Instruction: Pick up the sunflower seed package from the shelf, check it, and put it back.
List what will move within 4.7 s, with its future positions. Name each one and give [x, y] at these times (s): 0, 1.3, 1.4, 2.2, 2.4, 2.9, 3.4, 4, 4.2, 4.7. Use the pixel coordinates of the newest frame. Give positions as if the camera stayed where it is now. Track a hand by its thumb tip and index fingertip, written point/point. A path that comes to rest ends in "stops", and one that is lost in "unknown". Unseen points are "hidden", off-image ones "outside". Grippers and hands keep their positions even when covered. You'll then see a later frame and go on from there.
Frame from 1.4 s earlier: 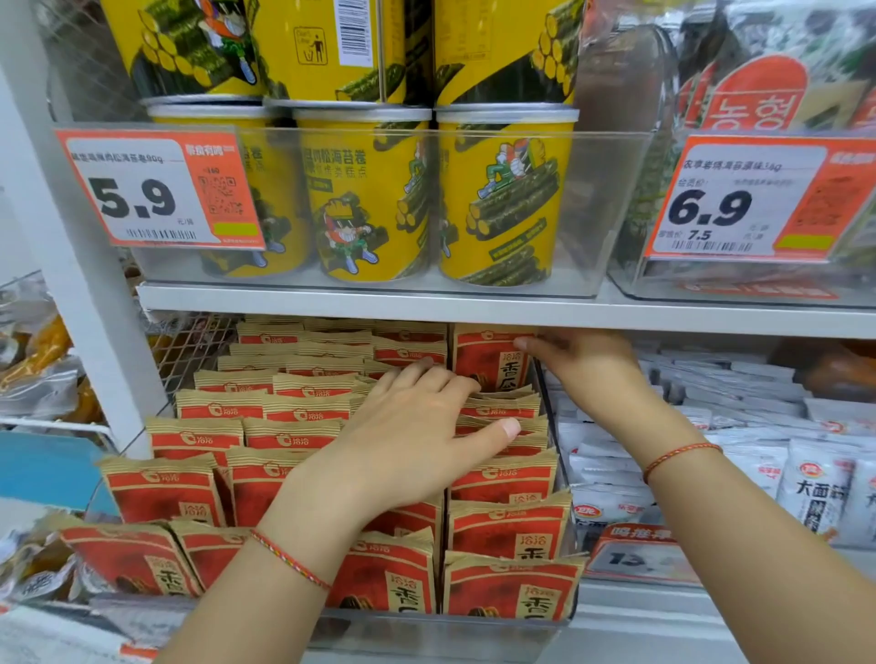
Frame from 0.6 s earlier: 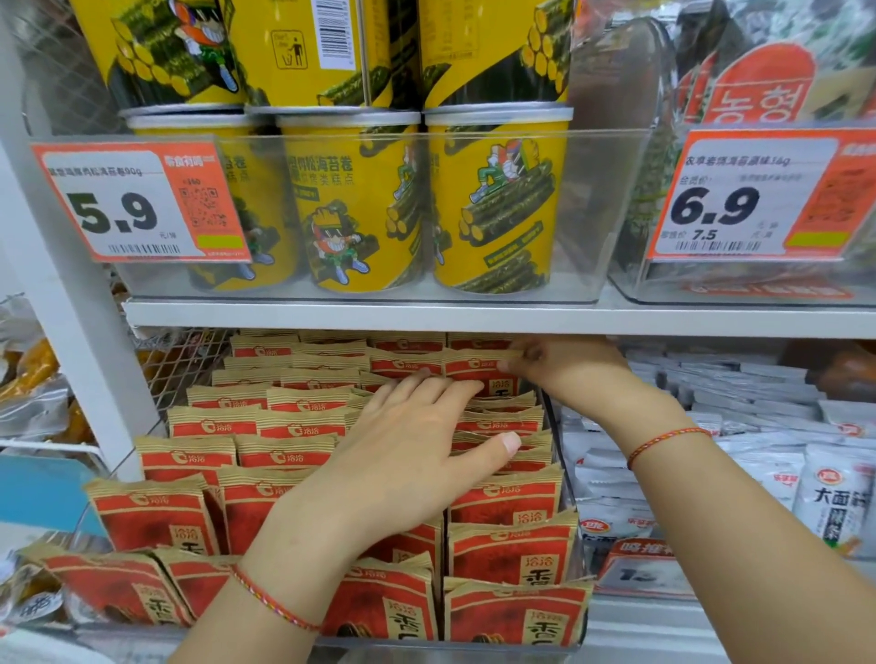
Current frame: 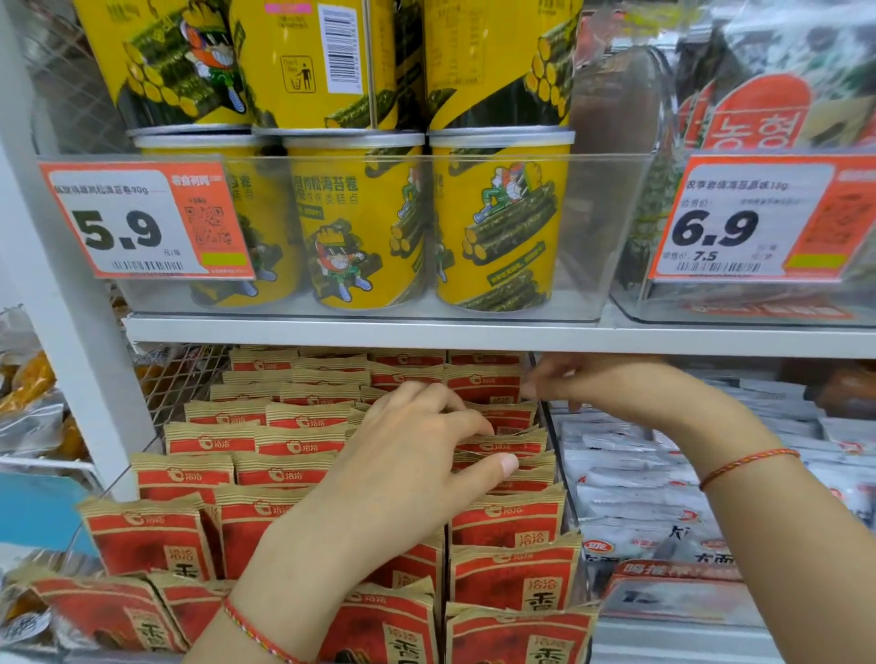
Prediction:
red sunflower seed packet: [501, 418] [486, 354] [472, 380] [574, 430] [587, 430] [588, 419] [408, 337] [403, 306] [417, 312] [536, 337]
left hand: [523, 448]/[509, 416] [440, 385]/[444, 356] [428, 388]/[436, 370] [515, 390]/[515, 348] [605, 393]/[559, 339] [612, 455]/[543, 328] [456, 366]/[341, 255] [408, 359]/[382, 298] [460, 391]/[420, 317] [557, 448]/[539, 363]
right hand: [514, 386]/[515, 386] [572, 230]/[574, 219] [552, 239]/[535, 232] [674, 330]/[613, 336] [647, 302]/[605, 311] [633, 298]/[612, 329] [525, 473]/[529, 451] [534, 426]/[503, 416] [544, 408]/[517, 402] [600, 357]/[571, 330]

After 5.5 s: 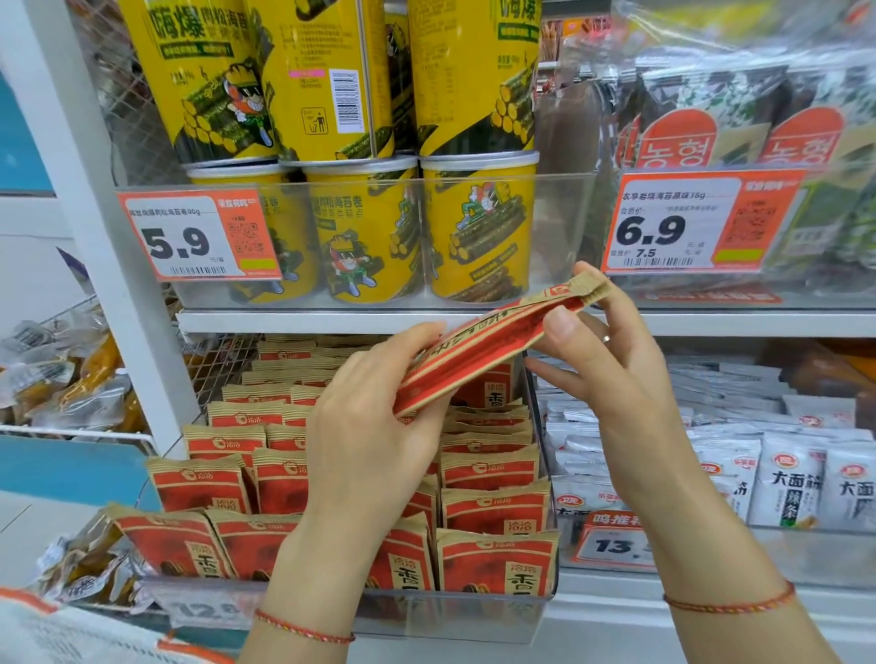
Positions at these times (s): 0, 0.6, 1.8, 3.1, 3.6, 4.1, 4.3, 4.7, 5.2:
red sunflower seed packet: [495, 342] [595, 314] [576, 326] [627, 314] [506, 366] [486, 382] stops
left hand: [458, 376]/[441, 316] [451, 380]/[458, 353] [506, 390]/[475, 312] [445, 359]/[459, 345] [498, 413]/[484, 397] stops
right hand: [552, 325]/[561, 260] [688, 294]/[687, 242] [645, 283]/[643, 251] [562, 362]/[582, 327] [510, 382]/[511, 360] [527, 374]/[510, 331] [532, 376]/[499, 335] [536, 361]/[497, 333] [500, 357]/[506, 345]

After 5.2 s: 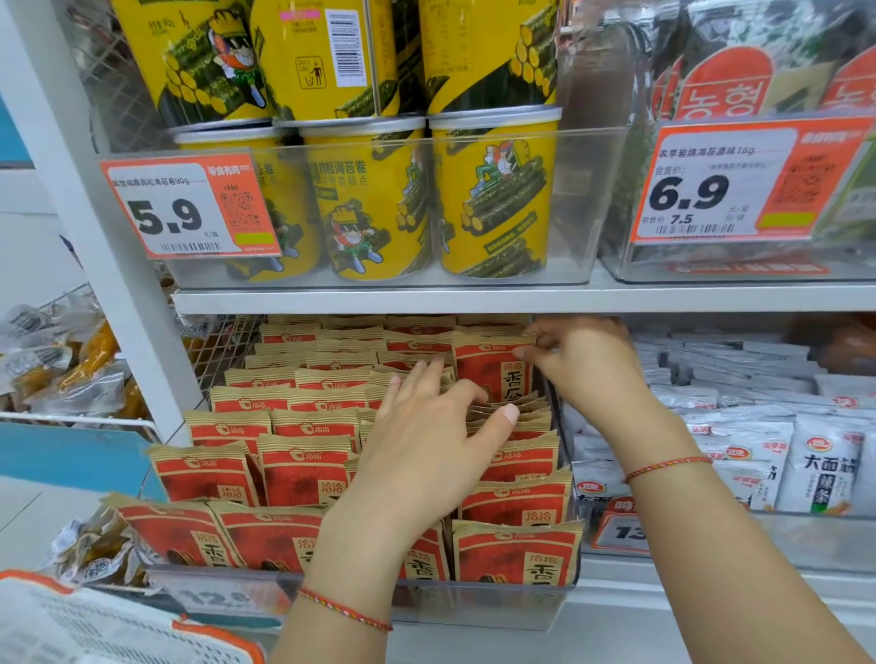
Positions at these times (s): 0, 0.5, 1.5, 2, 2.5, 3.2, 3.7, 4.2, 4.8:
red sunflower seed packet: [493, 367] [493, 374] [510, 344] stops
red sunflower seed packet: [517, 408] [517, 408] [508, 398] [530, 381] [585, 312] [553, 314] [577, 376] [511, 313] [421, 274]
left hand: [516, 394]/[495, 379] [514, 396]/[497, 372] [518, 400]/[518, 396] [472, 339]/[487, 360] [513, 365]/[506, 320] [478, 330]/[506, 319] [481, 343]/[517, 354] [445, 316]/[493, 303] [377, 316]/[413, 277]
right hand: [514, 338]/[520, 326] [510, 348]/[516, 340] [526, 372]/[524, 381] [566, 337]/[566, 354] [676, 223]/[662, 226] [605, 265]/[557, 286] [612, 243]/[587, 269] [602, 272]/[561, 305] [542, 363]/[508, 379]

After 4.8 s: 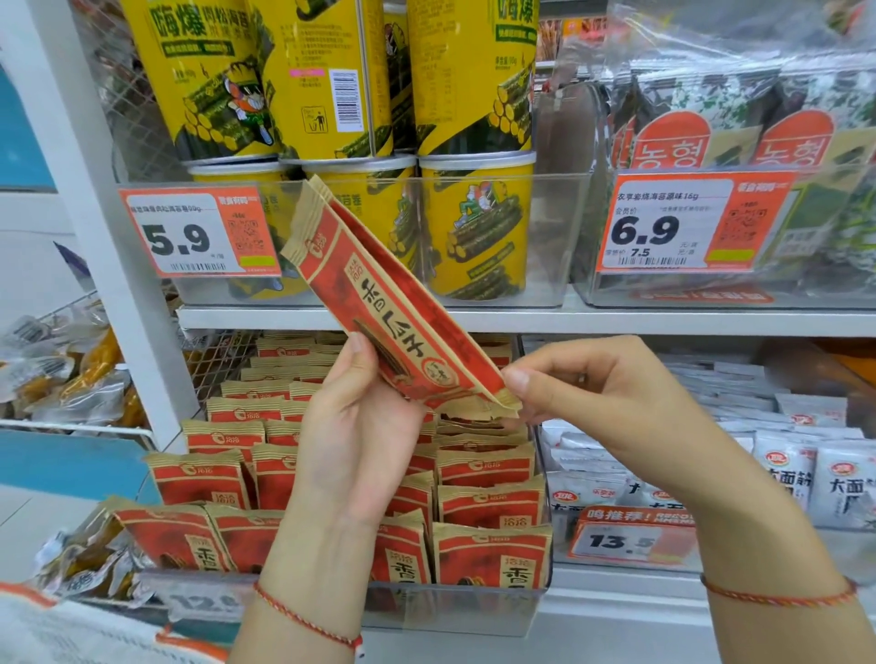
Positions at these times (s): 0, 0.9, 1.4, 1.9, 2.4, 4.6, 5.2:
red sunflower seed packet: [400, 304] [421, 326] [506, 367] [519, 360] [537, 356] [506, 335] [568, 303]
left hand: [367, 333]/[401, 299] [429, 352]/[428, 295] [512, 414]/[495, 321] [531, 418]/[502, 317] [547, 488]/[502, 317] [440, 347]/[494, 341] [463, 391]/[470, 380]
right hand: [512, 378]/[483, 392] [481, 406]/[475, 436] [549, 304]/[547, 320] [569, 287]/[566, 330] [593, 281]/[595, 317] [530, 345]/[529, 301] [588, 303]/[606, 280]

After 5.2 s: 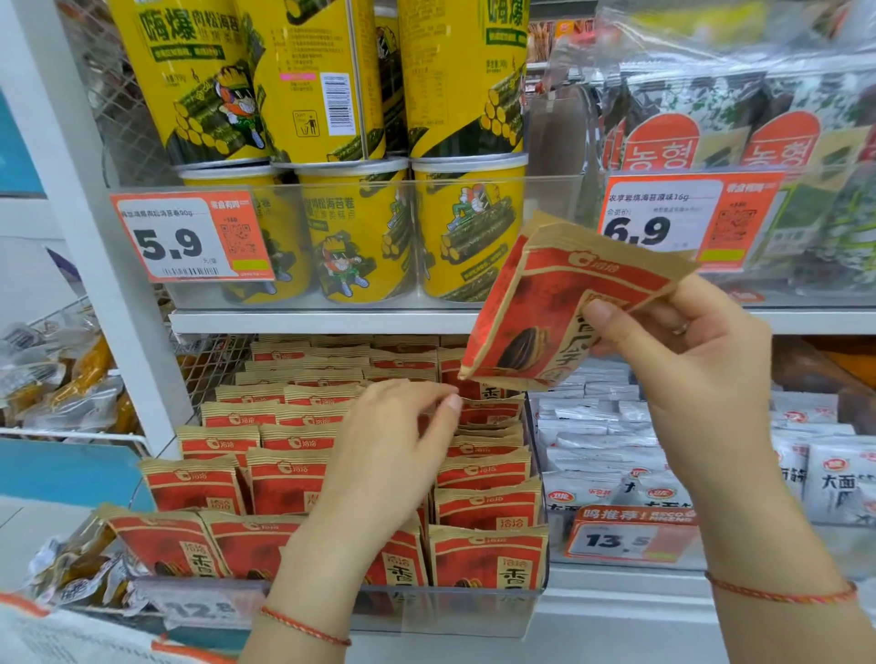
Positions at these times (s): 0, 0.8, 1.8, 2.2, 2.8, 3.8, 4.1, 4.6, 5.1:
red sunflower seed packet: hidden [554, 334] [501, 369] [480, 377] [460, 377] [459, 388] [456, 376] stops
red sunflower seed packet: [490, 412] [490, 412] [490, 412] [490, 412] [490, 412] [490, 412] [490, 412] [487, 395] [489, 370]
left hand: [458, 393]/[465, 382] [482, 419]/[480, 414] [482, 417]/[481, 412] [480, 417]/[479, 413] [481, 418]/[480, 415] [481, 420]/[481, 406] [481, 419]/[480, 406] [480, 421]/[475, 412] [482, 421]/[480, 418]
right hand: [581, 304]/[598, 281] [579, 324]/[590, 318] [530, 365]/[525, 358] [518, 363]/[520, 360] [502, 363]/[491, 334] [515, 369]/[490, 347] [507, 407]/[502, 403] [544, 356]/[541, 369] [549, 345]/[556, 360]

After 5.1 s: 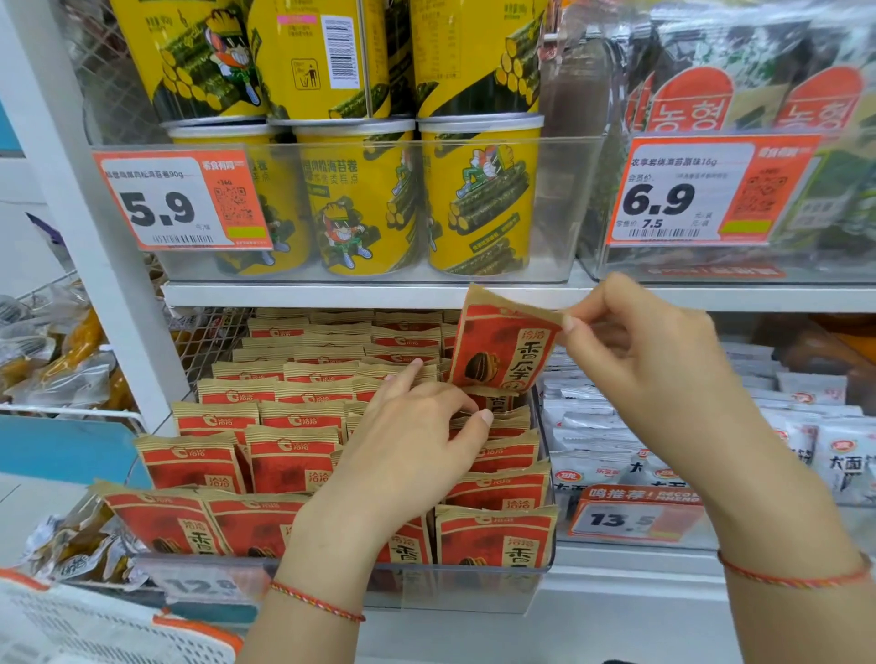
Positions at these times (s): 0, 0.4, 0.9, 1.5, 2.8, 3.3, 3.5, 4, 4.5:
red sunflower seed packet: [501, 345] [493, 362] [499, 364] [498, 368] [481, 343] [472, 365] [472, 369] [424, 322] [409, 306]
left hand: [489, 400]/[485, 396] [496, 397]/[487, 348] [495, 399]/[490, 386] [493, 394]/[488, 389] [458, 324]/[464, 297] [445, 310]/[491, 336] unknown
right hand: [563, 320]/[570, 336] [538, 392]/[545, 406] [553, 366]/[566, 380] [550, 368]/[564, 381] [564, 286]/[542, 282] [500, 307]/[506, 314] [519, 305]/[495, 330] [469, 424]/[473, 413] [447, 434]/[453, 438]

